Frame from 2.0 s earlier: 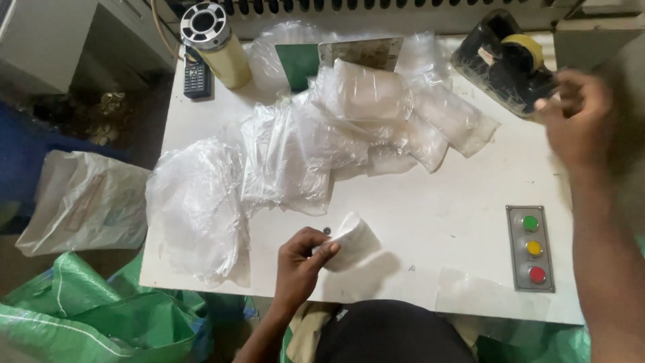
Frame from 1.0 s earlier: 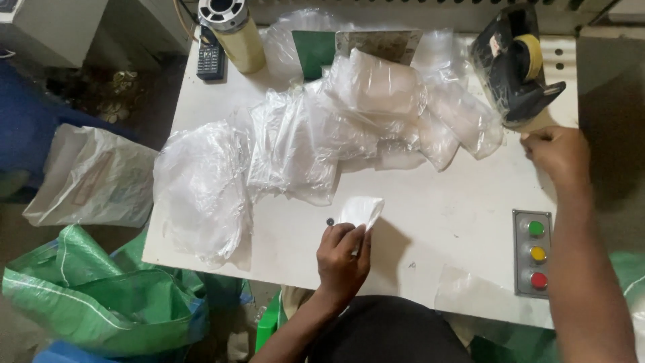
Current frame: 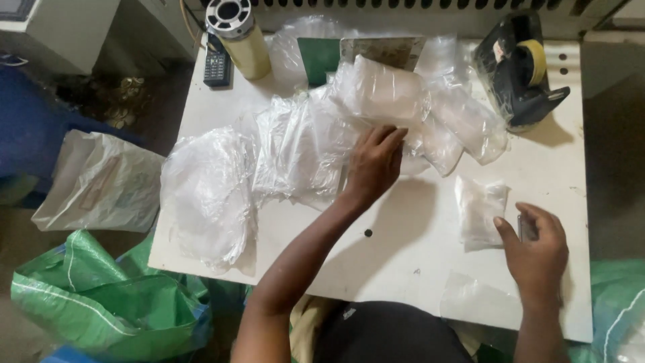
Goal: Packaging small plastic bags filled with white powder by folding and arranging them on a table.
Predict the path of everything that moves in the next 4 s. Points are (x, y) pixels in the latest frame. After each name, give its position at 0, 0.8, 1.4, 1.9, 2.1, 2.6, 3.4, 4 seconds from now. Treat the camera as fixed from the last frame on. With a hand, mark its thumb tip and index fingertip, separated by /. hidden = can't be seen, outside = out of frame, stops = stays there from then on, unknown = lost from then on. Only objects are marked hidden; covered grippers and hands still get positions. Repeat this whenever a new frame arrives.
small white plastic packet: (386, 91) (382, 256) (392, 278) (386, 278) (365, 248) (348, 230) (403, 242) (488, 212)
left hand: (400, 146)/(406, 134) (353, 249)/(354, 241) (380, 256)/(377, 246) (380, 260)/(374, 260) (352, 244)/(350, 242) (339, 235)/(337, 237) (400, 237)/(401, 236) (383, 130)/(381, 132)
right hand: (493, 228)/(516, 213) (410, 247)/(413, 238) (393, 249)/(394, 243) (411, 257)/(410, 253) (533, 130)/(528, 127) (558, 97)/(560, 109) (405, 247)/(407, 221) (489, 229)/(497, 219)

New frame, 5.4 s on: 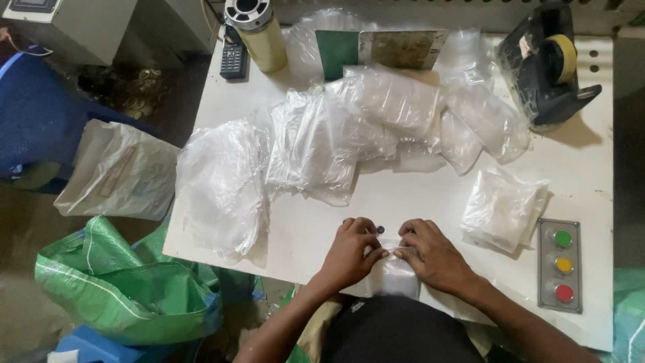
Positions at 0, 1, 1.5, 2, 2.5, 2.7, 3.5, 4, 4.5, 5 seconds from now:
small white plastic packet: (394, 272) (348, 212) (387, 210) (490, 203) (501, 201) stops
small white plastic packet: (395, 101) (395, 101) (395, 101) (395, 101) (447, 153) (410, 245) (392, 272) (386, 271) (358, 222) (370, 215)
left hand: (387, 250)/(379, 250) (347, 224)/(344, 225) (392, 227)/(393, 226) (414, 166)/(418, 158) (411, 155)/(412, 147) (384, 217)/(383, 203) (385, 250)/(380, 243) (381, 257)/(378, 247) (352, 235)/(350, 231) (378, 235)/(376, 229)
right hand: (395, 251)/(403, 252) (585, 98)/(585, 111) (402, 215)/(409, 227) (480, 227)/(507, 217) (464, 228)/(484, 192) (421, 241)/(421, 221) (397, 246)/(402, 246) (396, 253)/(408, 262) (607, 69)/(584, 86) (562, 138)/(567, 148)

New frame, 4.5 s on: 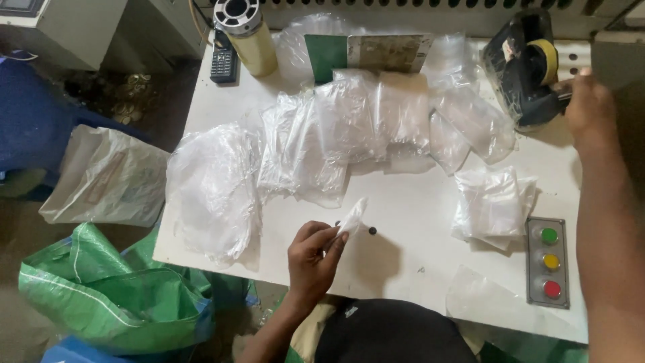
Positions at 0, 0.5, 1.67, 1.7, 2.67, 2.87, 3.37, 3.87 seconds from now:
small white plastic packet: (351, 220) (363, 213) (492, 194) (491, 195) hidden hidden hidden hidden
small white plastic packet: (403, 109) (403, 109) (403, 109) (403, 109) (403, 109) (435, 162) (407, 255) (406, 271)
left hand: (345, 233)/(343, 229) (371, 233)/(369, 227) (488, 210)/(462, 194) (484, 215)/(457, 196) (394, 151)/(399, 147) (417, 175)/(425, 167) (397, 219)/(389, 202) (396, 244)/(393, 234)
right hand: (589, 68)/(568, 85) (548, 135)/(553, 146) (476, 220)/(525, 195) (477, 226)/(519, 201) unknown

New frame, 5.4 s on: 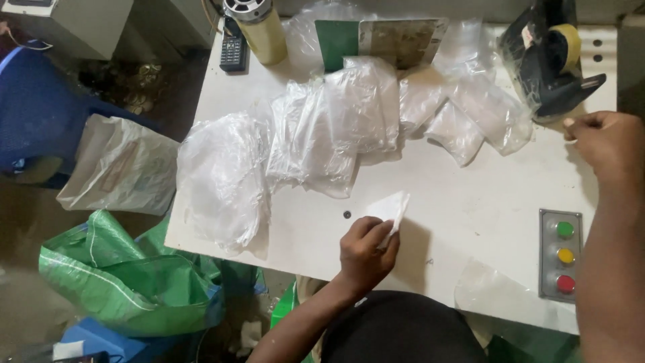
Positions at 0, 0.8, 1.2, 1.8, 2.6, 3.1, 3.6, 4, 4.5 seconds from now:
small white plastic packet: (388, 212) (435, 235) (474, 204) (480, 200) stops
small white plastic packet: (363, 106) (363, 106) (362, 121) (410, 247) (407, 266) (401, 267) (361, 207) (374, 202) (411, 212)
left hand: (392, 230)/(391, 225) (407, 207)/(409, 204) (352, 156)/(353, 156) (387, 220)/(386, 208) (398, 244)/(396, 237) (398, 253)/(394, 251) (356, 223)/(352, 222) (376, 218)/(374, 215) (405, 220)/(405, 222)
right hand: (563, 123)/(568, 129) (442, 234)/(444, 217) (477, 220)/(487, 205) (427, 233)/(428, 220) (409, 245)/(419, 243) (423, 251)/(425, 254) (595, 54)/(574, 76) (561, 129)/(567, 135) (406, 223)/(418, 212)

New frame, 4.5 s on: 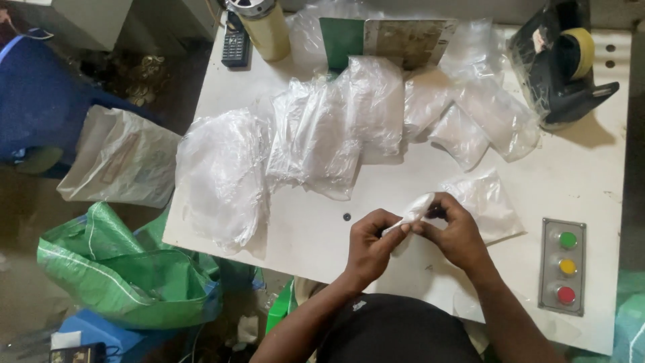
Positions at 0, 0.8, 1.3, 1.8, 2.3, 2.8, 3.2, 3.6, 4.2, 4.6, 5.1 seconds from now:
small white plastic packet: (413, 215) (502, 191) (497, 205) stops
small white plastic packet: (375, 104) (385, 133) (405, 238) (410, 256) (405, 273) (408, 262) (410, 289) (371, 248) (366, 235) (377, 225) (479, 231)
left hand: (408, 224)/(407, 225) (375, 160)/(378, 159) (378, 191)/(372, 179) (396, 223)/(393, 224) (395, 244)/(392, 243) (393, 239)/(388, 242) (402, 296)/(397, 292) (363, 256)/(362, 256) (365, 238)/(361, 232) (401, 243)/(402, 240) (396, 229)/(406, 216)
right hand: (409, 225)/(421, 214) (466, 216)/(477, 197) (420, 241)/(432, 219) (402, 221)/(402, 217) (409, 245)/(417, 242) (413, 233)/(420, 233) (438, 302)/(434, 291) outside/(639, 81) (580, 129)/(586, 137) (411, 232)/(416, 243) (481, 245)/(485, 225)

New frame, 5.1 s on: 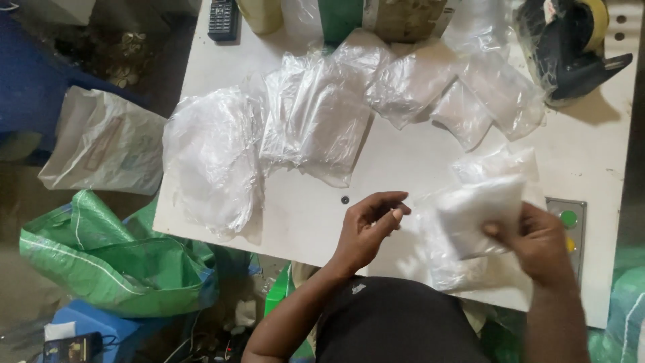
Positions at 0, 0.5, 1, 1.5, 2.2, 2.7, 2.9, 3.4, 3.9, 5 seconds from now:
small white plastic packet: (480, 215) (524, 188) (524, 188) (524, 188) (524, 188) (524, 188) (524, 188) (524, 188) (524, 188) hidden
small white plastic packet: (445, 254) (438, 237) (428, 249) (420, 255) (415, 263) (359, 225) (361, 215) (366, 199) (417, 222) (576, 240)
left hand: (397, 214)/(407, 200) (417, 227)/(414, 204) (412, 217)/(411, 216) (409, 230)/(405, 228) (412, 248)/(407, 237) (353, 225)/(351, 224) (355, 220)/(351, 217) (372, 212)/(371, 205) (416, 215)/(416, 216) (413, 219)/(420, 201)
right hand: (482, 229)/(486, 208) (449, 256)/(450, 238) (427, 216)/(425, 211) (420, 233)/(424, 226) (418, 246)/(419, 247) outside/(628, 48) (623, 28)/(597, 57) (538, 136)/(537, 146) (415, 230)/(428, 194) (565, 250)/(585, 236)

